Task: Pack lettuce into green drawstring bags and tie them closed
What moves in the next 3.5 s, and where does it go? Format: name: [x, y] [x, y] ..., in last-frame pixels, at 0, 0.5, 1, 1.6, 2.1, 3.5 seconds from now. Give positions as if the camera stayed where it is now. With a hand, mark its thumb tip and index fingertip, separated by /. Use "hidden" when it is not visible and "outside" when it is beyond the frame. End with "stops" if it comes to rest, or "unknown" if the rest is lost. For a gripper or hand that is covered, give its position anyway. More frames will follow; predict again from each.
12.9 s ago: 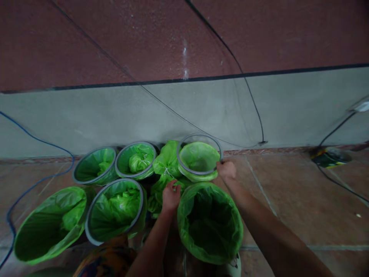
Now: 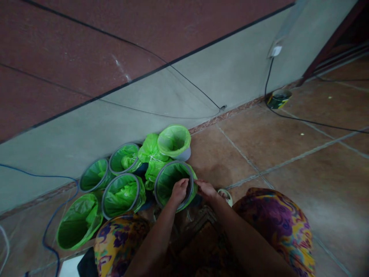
gray plastic bin ring: [174, 185] [174, 193] [175, 186] [175, 189] [175, 186] [180, 191]
left hand: [190, 183]/[192, 184] [191, 188]/[194, 188] [188, 188]/[192, 188] [188, 196]/[190, 197] [185, 189]/[187, 188] [162, 201]/[163, 196]

